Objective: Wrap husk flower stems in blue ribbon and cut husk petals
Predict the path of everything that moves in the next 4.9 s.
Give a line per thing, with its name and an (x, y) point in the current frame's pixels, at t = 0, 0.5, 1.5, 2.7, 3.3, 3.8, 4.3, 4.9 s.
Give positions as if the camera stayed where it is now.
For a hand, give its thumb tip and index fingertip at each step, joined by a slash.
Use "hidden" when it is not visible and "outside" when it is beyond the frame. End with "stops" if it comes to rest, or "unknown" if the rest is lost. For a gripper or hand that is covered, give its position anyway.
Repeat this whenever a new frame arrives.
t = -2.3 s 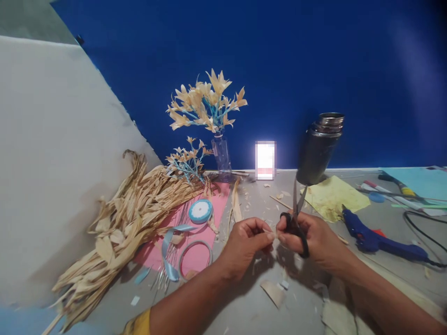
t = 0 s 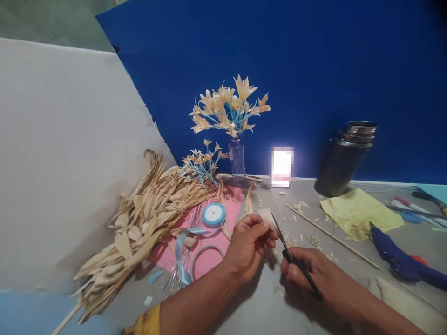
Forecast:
black-handled scissors: (288, 253) (288, 255) (287, 256) (323, 228) (298, 249) (293, 258) stops
wide corn husk piece: (268, 220) (266, 218) (268, 221) (295, 248) (277, 234) (267, 228) stops
left hand: (273, 224)/(262, 225) (273, 224)/(263, 227) (274, 229)/(265, 232) (300, 257)/(288, 253) (269, 232)/(263, 232) (261, 228)/(256, 227) stops
right hand: (278, 269)/(290, 280) (280, 272)/(298, 279) (276, 271)/(296, 289) (299, 240)/(302, 235) (290, 262)/(293, 272) (287, 281)/(308, 303) (287, 283)/(313, 300) (289, 279)/(310, 292)

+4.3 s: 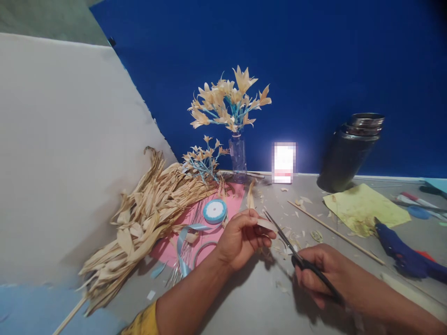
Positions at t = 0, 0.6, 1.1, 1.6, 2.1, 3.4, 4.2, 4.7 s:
black-handled scissors: (295, 255) (296, 255) (317, 228) (303, 233) (286, 251) (288, 251) (287, 254) (301, 237)
wide corn husk piece: (267, 224) (266, 225) (293, 243) (281, 229) (273, 225) (274, 227) (271, 225) (274, 228)
left hand: (260, 222)/(256, 223) (261, 221)/(256, 221) (292, 247)/(284, 245) (286, 238)/(276, 236) (279, 230)/(270, 231) (278, 231)/(269, 232) (277, 230)/(267, 230) (281, 234)/(270, 234)
right hand: (289, 279)/(315, 296) (291, 275)/(313, 287) (295, 239)/(300, 244) (289, 242)/(294, 259) (273, 264)/(289, 285) (277, 262)/(299, 287) (278, 269)/(300, 292) (282, 250)/(293, 259)

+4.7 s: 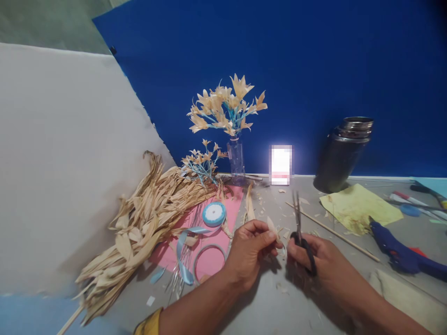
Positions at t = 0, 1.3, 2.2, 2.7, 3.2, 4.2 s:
black-handled scissors: (299, 236) (286, 255) (293, 242) (312, 229) (286, 252) (287, 253)
wide corn husk piece: (272, 228) (267, 229) (267, 231) (289, 245) (272, 231) (272, 232)
left hand: (280, 234)/(269, 234) (266, 225)/(261, 229) (271, 229)/(262, 230) (293, 252)/(282, 253) (278, 237)/(270, 239) (277, 239)/(269, 241)
right hand: (281, 249)/(291, 258) (276, 269)/(297, 290) (278, 259)/(291, 268) (289, 242)/(295, 242) (273, 267)/(294, 286) (277, 264)/(302, 291)

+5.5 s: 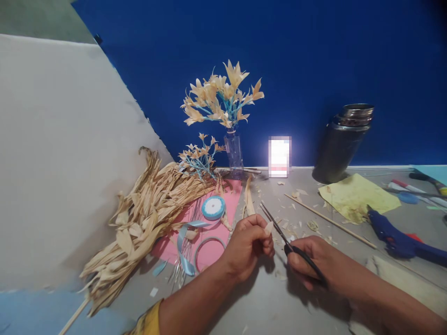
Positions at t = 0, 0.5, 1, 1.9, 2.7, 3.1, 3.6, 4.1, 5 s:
black-handled scissors: (289, 247) (305, 221) (305, 223) (317, 223) (356, 187) (338, 193) (314, 215) (321, 210) (324, 212)
wide corn husk piece: (268, 228) (279, 240) (284, 246) (292, 250) hidden hidden hidden hidden hidden
narrow corn husk piece: hidden hidden hidden hidden (292, 239) (284, 233) (290, 226) (296, 230) (303, 229)
left hand: (271, 237)/(264, 233) (279, 248)/(275, 242) (285, 251)/(278, 247) (293, 245)/(282, 246) (283, 210)/(286, 214) (277, 225)/(284, 229) (277, 222)/(289, 217) (296, 229)/(289, 232) (305, 235)/(295, 236)
right hand: (283, 260)/(307, 285) (284, 242)/(290, 240) (287, 242)/(290, 235) (294, 242)/(299, 235) (329, 194)/(331, 197) (315, 203)/(318, 205) (295, 231)/(297, 225) (300, 226)/(299, 219) (301, 233)/(302, 224)

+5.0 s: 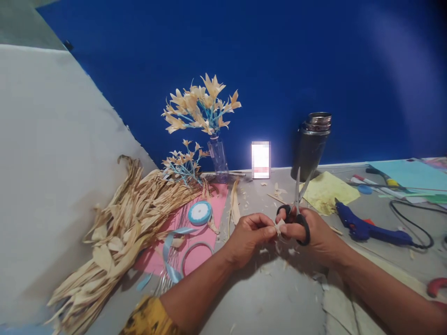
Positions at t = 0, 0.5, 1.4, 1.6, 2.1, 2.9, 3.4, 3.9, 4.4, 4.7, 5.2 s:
black-handled scissors: (296, 209) (277, 219) (268, 231) (268, 231) (269, 231) (294, 208) (283, 217) (277, 238) stops
narrow corn husk piece: (279, 226) (261, 209) (257, 207) (256, 206) (255, 207) (270, 221) (262, 218) (254, 216) stops
left hand: (280, 231)/(274, 233) (266, 215)/(258, 215) (263, 214)/(256, 216) (262, 214)/(255, 216) (259, 213)/(253, 215) (267, 223)/(261, 224) (260, 216)/(253, 217) (252, 212)/(245, 214) (252, 213)/(245, 214) (252, 212)/(245, 214) (251, 210)/(244, 210)
right hand: (278, 230)/(280, 221) (272, 218)/(270, 241) (258, 241)/(272, 263) (257, 243)/(274, 262) (259, 242)/(275, 260) (274, 221)/(278, 220) (271, 231)/(277, 237) (274, 255)/(284, 268) (274, 259)/(290, 269) (274, 258)/(292, 268) (275, 257)/(297, 269)

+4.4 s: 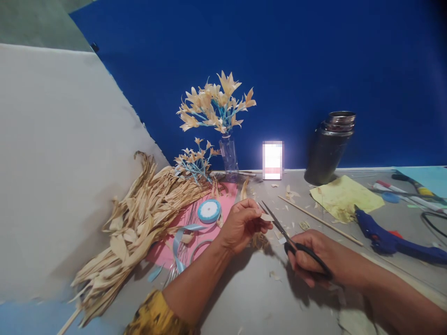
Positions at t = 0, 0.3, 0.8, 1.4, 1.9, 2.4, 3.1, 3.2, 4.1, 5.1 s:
black-handled scissors: (290, 242) (290, 243) (290, 243) (301, 217) (316, 214) (287, 236) (290, 237) (290, 236) (286, 235) (287, 235)
narrow corn husk piece: (267, 218) (267, 218) (264, 216) (272, 220) (285, 220) (270, 218) (270, 222) (270, 221) (269, 212) (268, 211)
left hand: (265, 213)/(257, 214) (264, 213)/(257, 214) (263, 210)/(255, 210) (272, 213)/(263, 215) (286, 224)/(284, 228) (276, 225)/(270, 227) (266, 209)/(273, 225) (269, 211)/(271, 223) (273, 213)/(267, 216) (272, 213)/(266, 214)
right hand: (287, 264)/(303, 275) (287, 262)/(305, 275) (288, 261)/(311, 277) (285, 236)/(289, 233) (288, 225)/(294, 223) (282, 253)/(297, 267) (283, 253)/(305, 264) (283, 252)/(305, 265) (277, 251)/(298, 264) (277, 245)/(298, 264)

